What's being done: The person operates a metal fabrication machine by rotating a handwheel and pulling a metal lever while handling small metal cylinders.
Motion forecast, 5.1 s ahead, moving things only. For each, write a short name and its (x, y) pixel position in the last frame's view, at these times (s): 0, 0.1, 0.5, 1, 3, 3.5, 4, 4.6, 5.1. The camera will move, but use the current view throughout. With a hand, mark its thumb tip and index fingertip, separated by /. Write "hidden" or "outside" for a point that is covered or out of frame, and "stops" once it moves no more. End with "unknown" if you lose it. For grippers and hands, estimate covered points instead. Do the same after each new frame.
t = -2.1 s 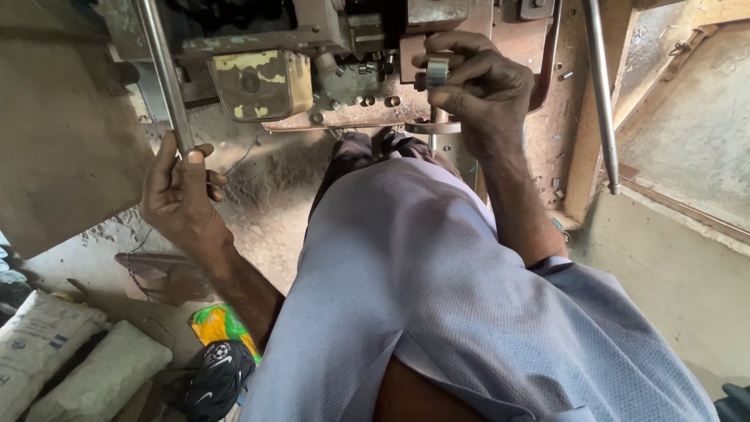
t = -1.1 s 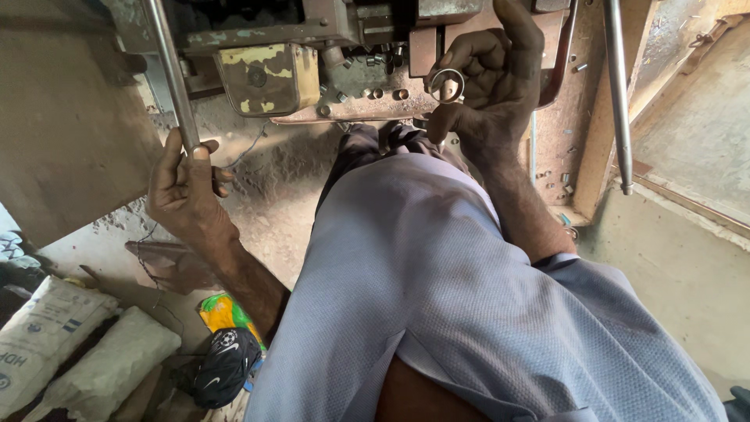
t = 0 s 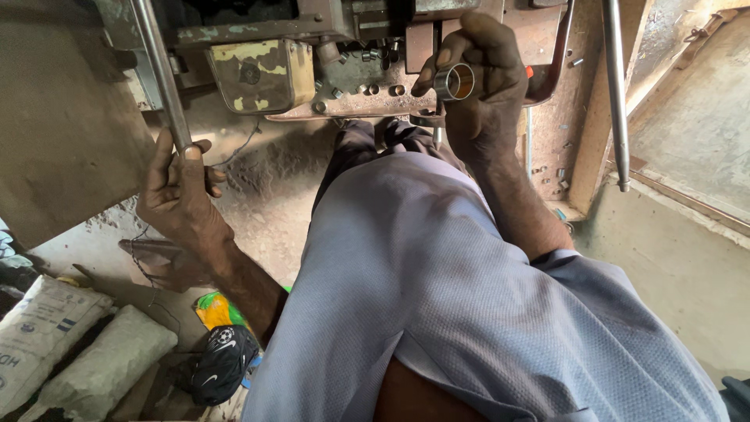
long steel lever: (161, 64) (160, 65) (162, 68) (176, 77) (186, 64) (189, 68) (193, 83) (201, 97) (144, 109)
small shiny hollow metal cylinder: (455, 82) (459, 79) (463, 68) hidden hidden hidden hidden hidden hidden
metal handwheel: (431, 120) (431, 120) (431, 120) (431, 120) (431, 120) (431, 120) (431, 120) (431, 120) (455, 123)
left hand: (193, 151)/(165, 133) (193, 151)/(164, 133) (193, 153)/(167, 135) (200, 148)/(176, 129) (208, 144)/(188, 131) (209, 145)/(192, 131) (211, 148)/(194, 138) (190, 155)/(184, 148) (83, 211)/(112, 215)
right hand: (457, 99)/(467, 17) (453, 67)/(462, 27) (485, 77)/(465, 26) (377, 127)/(385, 116) unknown

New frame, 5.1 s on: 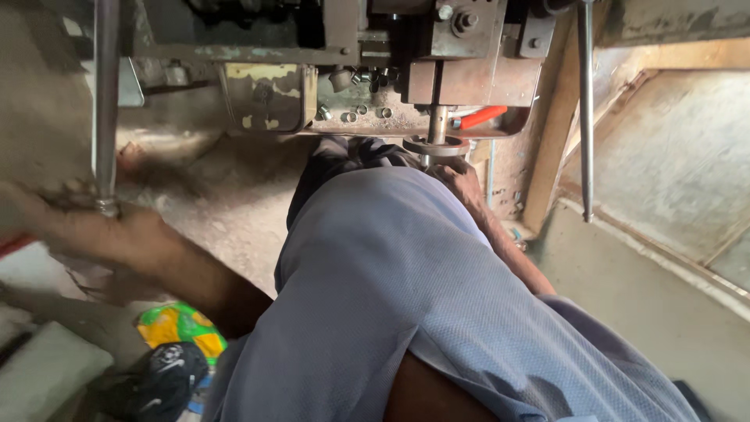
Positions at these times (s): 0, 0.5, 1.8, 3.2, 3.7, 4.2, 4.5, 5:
long steel lever: (105, 88) (103, 56) (80, 22) (70, 35) (76, 27) (95, 27) (115, 28) (83, 24)
metal handwheel: (436, 145) (442, 164) (443, 159) (445, 148) (439, 162) (437, 166) (436, 167) (443, 157)
left hand: (12, 194)/(50, 202) outside (8, 197)/outside outside (20, 182)/outside (71, 189)/outside (98, 182)/(20, 200) (22, 174)/outside
right hand: (438, 172)/(436, 167) (413, 166)/(412, 168) (405, 179)/(405, 170) (494, 171)/(455, 186) (404, 174)/(403, 181) (431, 175)/(421, 174) (432, 179)/(428, 179) (455, 173)/(451, 171)

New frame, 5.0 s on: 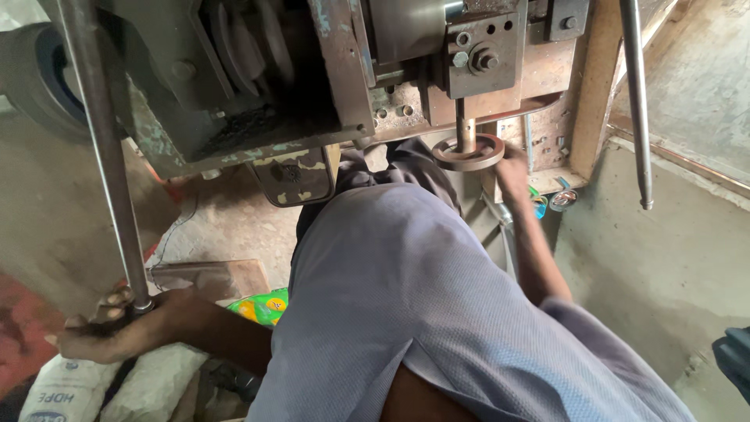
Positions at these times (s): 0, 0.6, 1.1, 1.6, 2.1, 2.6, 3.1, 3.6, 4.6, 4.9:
long steel lever: (104, 143) (107, 145) (104, 152) (108, 154) (109, 157) (111, 151) (107, 154) (104, 156) (108, 157) (120, 158)
left hand: (108, 287)/(51, 334) (113, 305)/(53, 335) (116, 310)/(59, 338) (112, 298)/(60, 334) (128, 295)/(71, 338) (106, 311)/(42, 338) (108, 303)/(62, 339) (95, 304)/(64, 317) (118, 291)/(64, 340) (140, 295)/(83, 343)
right hand: (487, 151)/(483, 146) (513, 154)/(480, 159) (521, 154)/(488, 176) (430, 166)/(426, 170) (440, 162)/(431, 159) (466, 180)/(457, 173) (484, 160)/(464, 165) (518, 153)/(485, 174) (469, 181)/(457, 180) (476, 157)/(465, 148)

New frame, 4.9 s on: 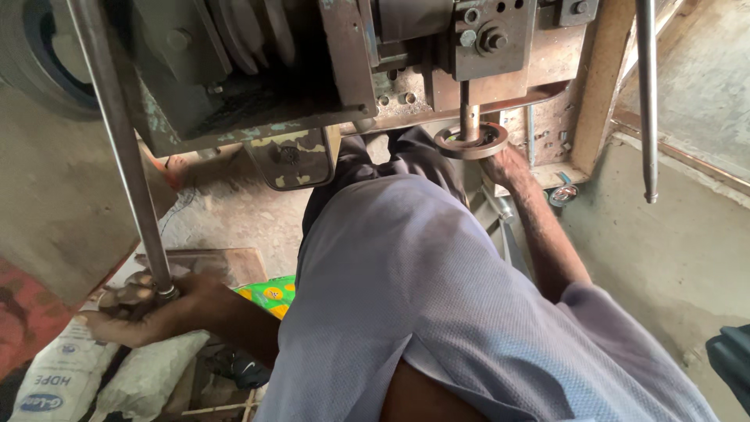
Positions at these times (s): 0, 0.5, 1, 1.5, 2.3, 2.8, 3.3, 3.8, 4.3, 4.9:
long steel lever: (120, 134) (111, 135) (105, 133) (106, 136) (109, 139) (109, 136) (111, 137) (108, 139) (113, 139) (114, 142)
left hand: (140, 274)/(82, 320) (98, 279)/(48, 307) (109, 276)/(65, 301) (107, 285)/(62, 305) (109, 295)/(56, 321) (112, 285)/(55, 319) (79, 320)/(56, 299) (126, 275)/(72, 322) (84, 330)/(92, 296) (89, 310)/(64, 296)
right hand: (481, 145)/(470, 136) (457, 149)/(455, 150) (522, 138)/(486, 153) (532, 135)/(497, 160) (446, 153)/(439, 158) (483, 168)/(472, 159) (504, 150)/(475, 149) (535, 143)/(502, 162) (466, 154)/(459, 168) (458, 146)/(452, 148)

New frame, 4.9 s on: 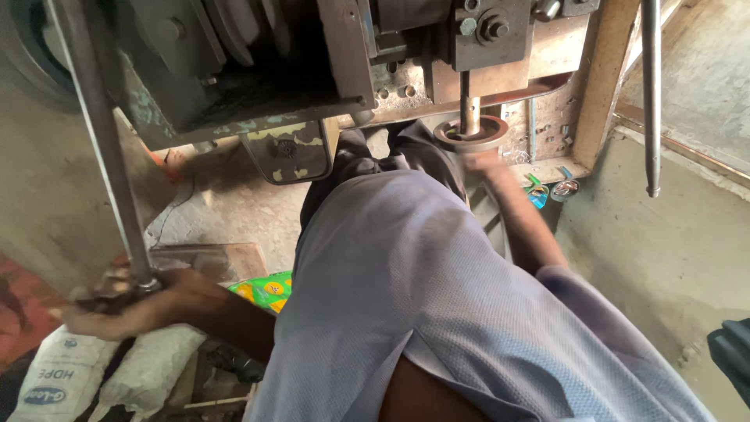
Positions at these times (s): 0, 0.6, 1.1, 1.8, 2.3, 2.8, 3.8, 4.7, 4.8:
left hand: (77, 300)/(51, 286) (98, 276)/(45, 307) (72, 309)/(63, 282) (115, 281)/(80, 296) (62, 317)/(81, 287) (66, 317)/(43, 300) (54, 316)/(77, 291) (53, 311)/(78, 288) (52, 309)/(78, 288)
right hand: (454, 138)/(448, 139) (473, 134)/(466, 132) (520, 132)/(486, 143) (529, 133)/(493, 160) (495, 150)/(483, 161) (441, 146)/(440, 145) (525, 131)/(492, 158) (473, 139)/(475, 145) (488, 152)/(480, 156)

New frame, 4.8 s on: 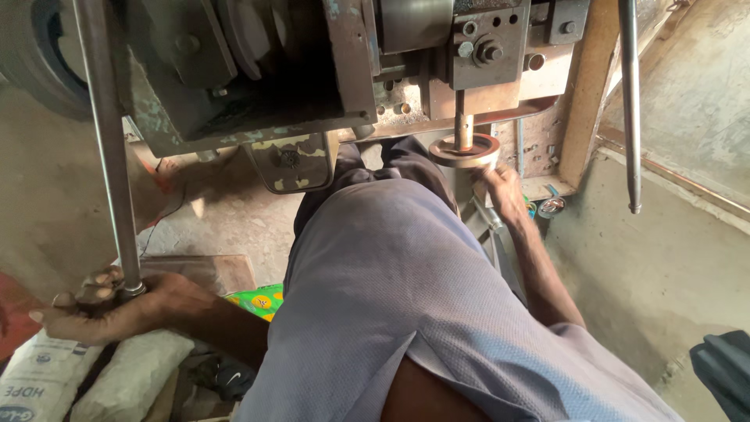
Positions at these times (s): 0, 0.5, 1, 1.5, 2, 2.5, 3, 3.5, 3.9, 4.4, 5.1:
long steel lever: (109, 134) (123, 136) (137, 133) (140, 131) (108, 125) (112, 125) (109, 127) (112, 128) (108, 127) (120, 129) (110, 126)
left hand: (48, 321)/(75, 300) (58, 319)/(108, 306) (133, 274)/(124, 290) (154, 276)/(112, 306) (54, 324)/(78, 297) (47, 322)/(81, 303) (58, 322)/(82, 300) (47, 315)/(86, 304) (48, 316)/(85, 300) (74, 323)/(114, 305) (45, 319)/(87, 303)
right hand: (482, 169)/(474, 172) (443, 160)/(441, 154) (443, 158)/(449, 155) (440, 167)/(439, 151) (483, 169)/(471, 166) (505, 152)/(478, 152) (525, 148)/(490, 171) (444, 162)/(441, 168) (453, 179)/(441, 179) (436, 162)/(434, 161) (463, 154)/(451, 167)

